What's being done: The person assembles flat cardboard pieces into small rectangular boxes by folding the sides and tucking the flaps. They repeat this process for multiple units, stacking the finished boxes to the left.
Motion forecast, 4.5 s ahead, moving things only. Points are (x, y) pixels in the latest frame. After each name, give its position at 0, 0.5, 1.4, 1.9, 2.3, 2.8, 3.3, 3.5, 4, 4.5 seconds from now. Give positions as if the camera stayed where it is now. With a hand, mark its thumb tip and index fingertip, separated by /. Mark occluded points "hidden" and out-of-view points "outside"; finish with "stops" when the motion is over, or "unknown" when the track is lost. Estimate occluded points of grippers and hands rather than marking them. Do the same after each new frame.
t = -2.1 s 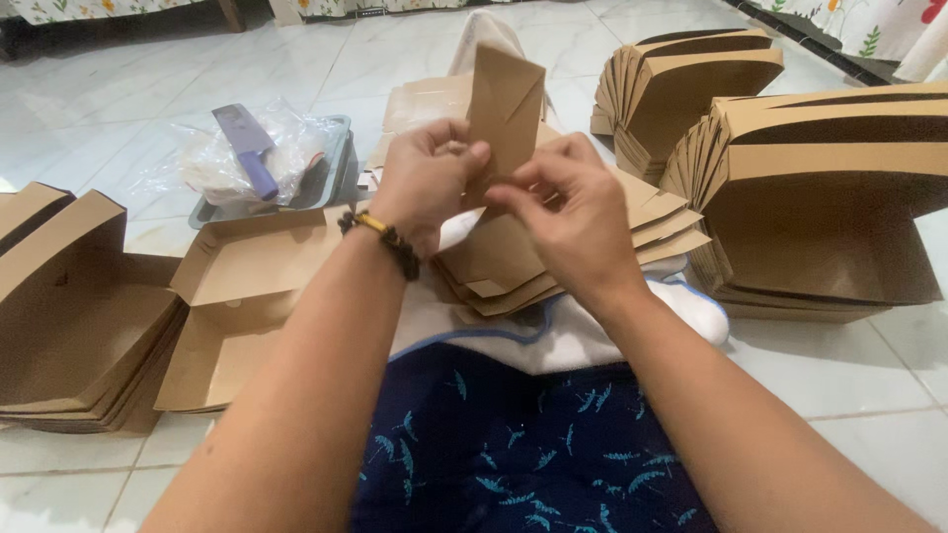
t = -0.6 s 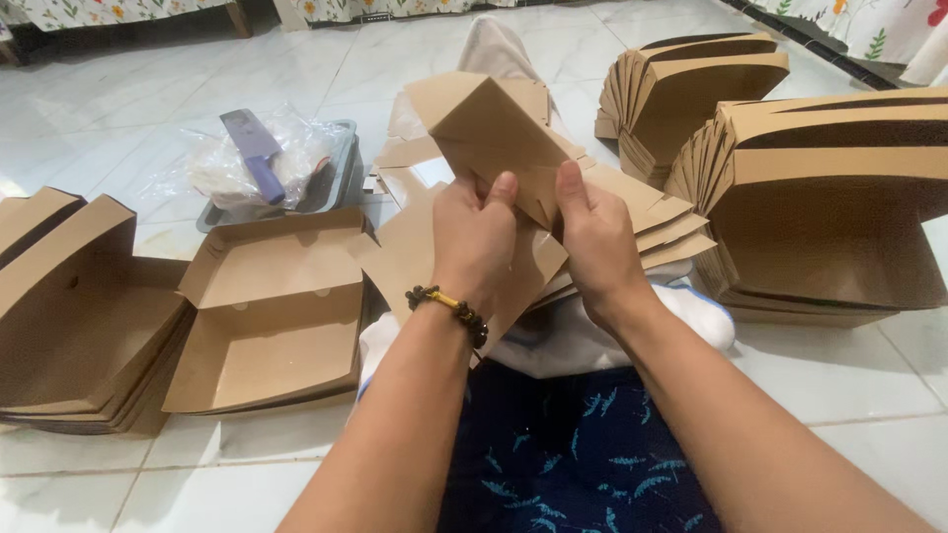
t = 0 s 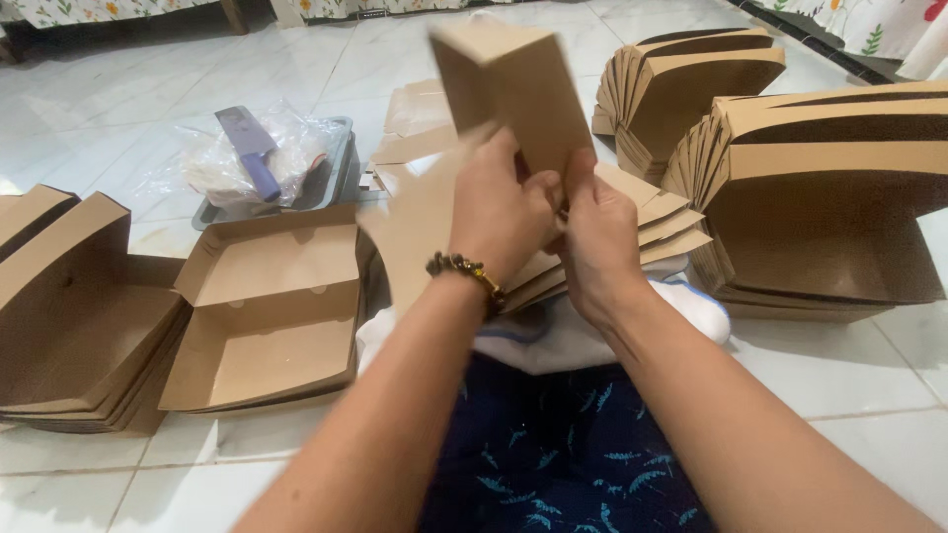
brown cardboard box with lid flap: (496, 148) (471, 175) (542, 116) (446, 112) (467, 116) (453, 118) (457, 119) (508, 116) (484, 170) (489, 181)
left hand: (548, 173)/(537, 146) (370, 230)/(392, 234) (581, 163)/(541, 168) (518, 182)/(528, 178) (530, 160)/(523, 171) (509, 145)/(495, 161) (516, 157)/(513, 162) (517, 87)/(515, 99) (480, 159)/(473, 168) (492, 169)/(490, 146)
right hand: (589, 149)/(540, 184) (628, 178)/(603, 208) (609, 162)/(613, 147) (561, 158)/(551, 166) (550, 168)/(565, 149) (536, 153)/(546, 170) (573, 128)/(509, 153) (596, 44)/(534, 60) (512, 139)/(510, 112) (504, 157)/(504, 158)

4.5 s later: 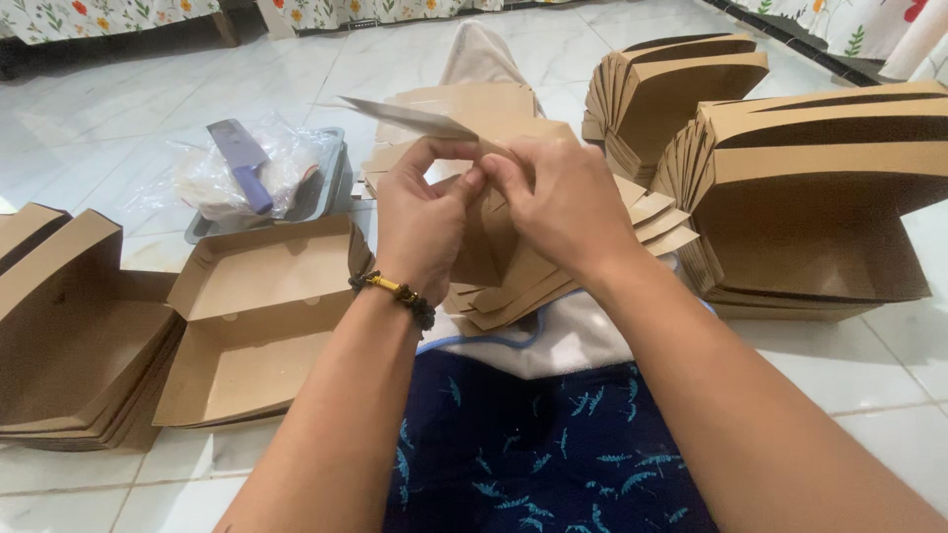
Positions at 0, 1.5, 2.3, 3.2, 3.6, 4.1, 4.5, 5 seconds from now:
brown cardboard box with lid flap: (477, 185) (500, 229) (526, 205) (482, 127) (426, 148) (434, 162) (441, 165) (432, 164)
left hand: (480, 173)/(478, 150) (395, 218)/(410, 225) (563, 112)/(575, 144) (549, 149)/(536, 134) (501, 160)/(489, 153) (487, 163)/(479, 157) (498, 170)/(491, 172) (492, 160)/(488, 166)
right hand: (490, 161)/(492, 162) (648, 130)/(597, 140) (604, 209)/(594, 164) (528, 212)/(570, 116) (544, 159)/(542, 157) (522, 154)/(518, 153) (511, 157)/(520, 156) (511, 156)/(510, 144)

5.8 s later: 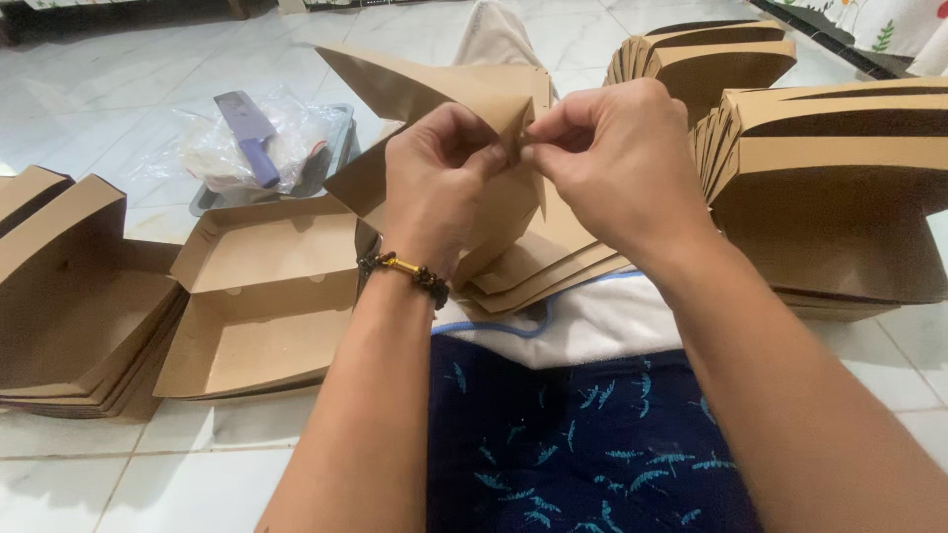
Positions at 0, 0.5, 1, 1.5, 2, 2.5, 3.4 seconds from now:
brown cardboard box with lid flap: (452, 148) (464, 159) (479, 161) (482, 159) (482, 145) (483, 131) (518, 173)
left hand: (507, 147)/(502, 143) (492, 152)/(494, 158) (499, 142)/(509, 134) (496, 123)/(507, 114) (559, 123)/(562, 121) (606, 76)/(597, 118) (414, 247)/(419, 241)
right hand: (535, 148)/(535, 130) (537, 134)/(527, 130) (518, 163)/(512, 131) (524, 128)/(506, 111) (544, 176)/(543, 152) (565, 181)/(556, 160) (616, 208)/(596, 207)

